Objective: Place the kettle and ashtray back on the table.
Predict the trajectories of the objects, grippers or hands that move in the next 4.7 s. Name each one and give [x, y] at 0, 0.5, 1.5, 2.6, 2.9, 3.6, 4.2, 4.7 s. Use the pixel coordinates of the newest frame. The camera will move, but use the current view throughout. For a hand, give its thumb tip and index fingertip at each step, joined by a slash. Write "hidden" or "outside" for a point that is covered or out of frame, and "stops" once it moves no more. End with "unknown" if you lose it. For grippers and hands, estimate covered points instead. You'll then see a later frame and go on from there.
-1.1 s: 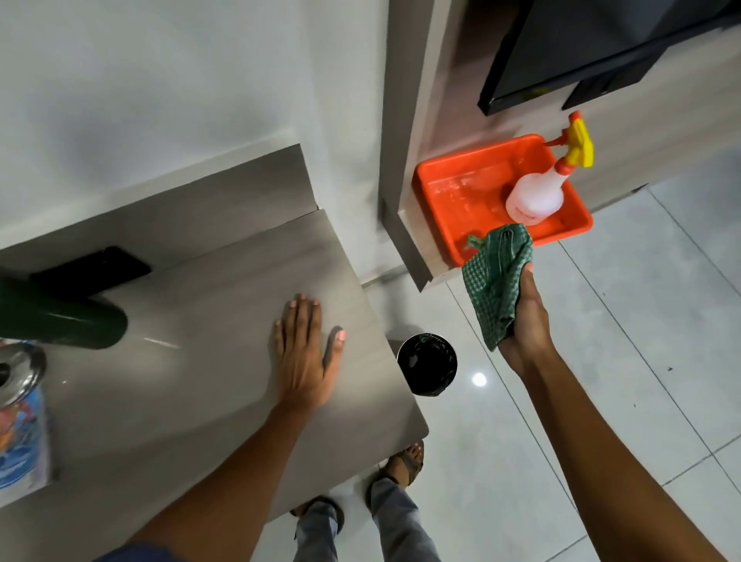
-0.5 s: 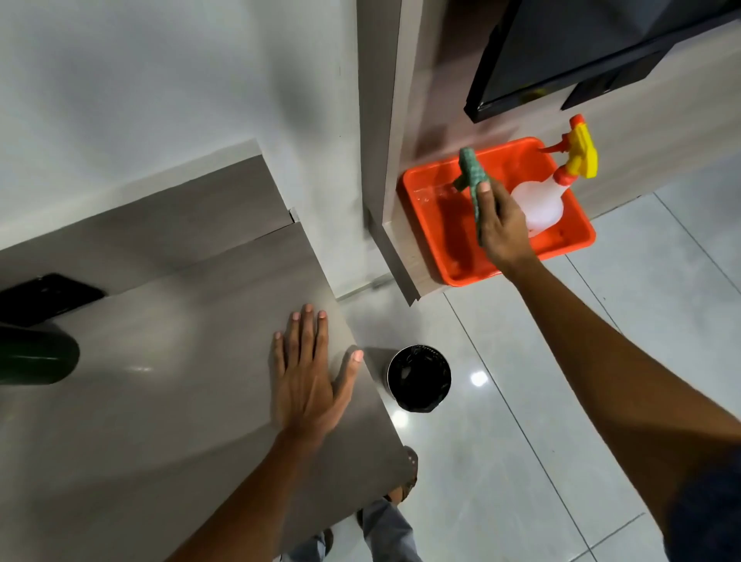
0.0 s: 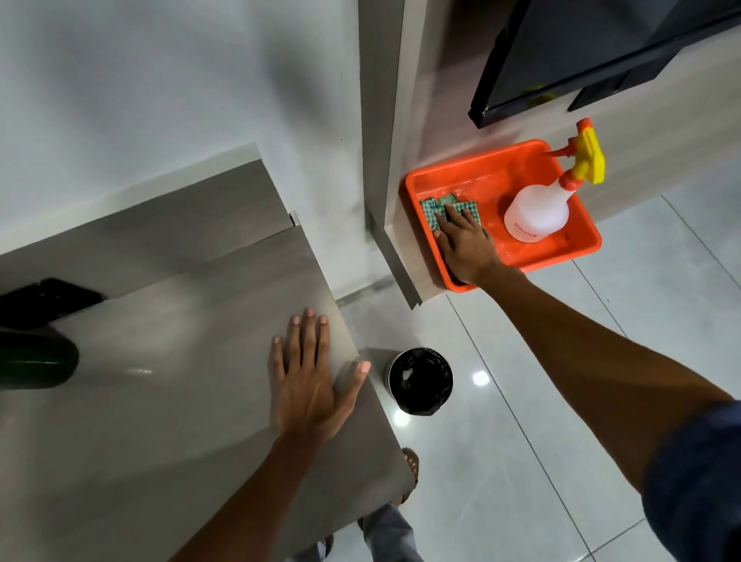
green checkered rag: [452, 216] [461, 236] stops
dark green water bottle with black lid: [25, 359] [25, 359] [25, 359] [93, 308] [206, 252] [258, 226] [267, 228] [267, 228]
left hand: [358, 362]/[316, 316] [341, 361]/[310, 318] [83, 481]/[32, 450] [77, 498]/[36, 463] [82, 498]/[41, 462] [80, 497]/[38, 461] [69, 500]/[15, 470] outside
right hand: [436, 230]/[438, 211] [419, 261]/[416, 230] outside [34, 376]/[80, 301] [152, 307]/[198, 244] [208, 277]/[258, 223] outside/[80, 344] outside

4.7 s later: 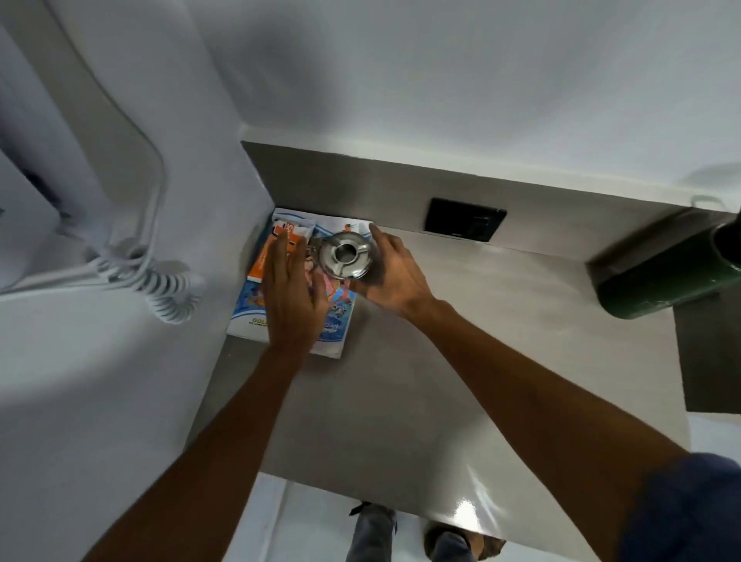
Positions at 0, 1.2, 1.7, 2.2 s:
round steel ashtray: [346, 255] [474, 286] [523, 279] [521, 275]
orange and white packet: [279, 248] [302, 258] [427, 267] [437, 263]
left hand: [316, 271]/[297, 238] [341, 268]/[307, 260] [452, 287]/[420, 257] [461, 273]/[422, 237]
right hand: [343, 285]/[373, 224] [451, 304]/[482, 254] [502, 296]/[539, 255] [499, 292]/[540, 248]

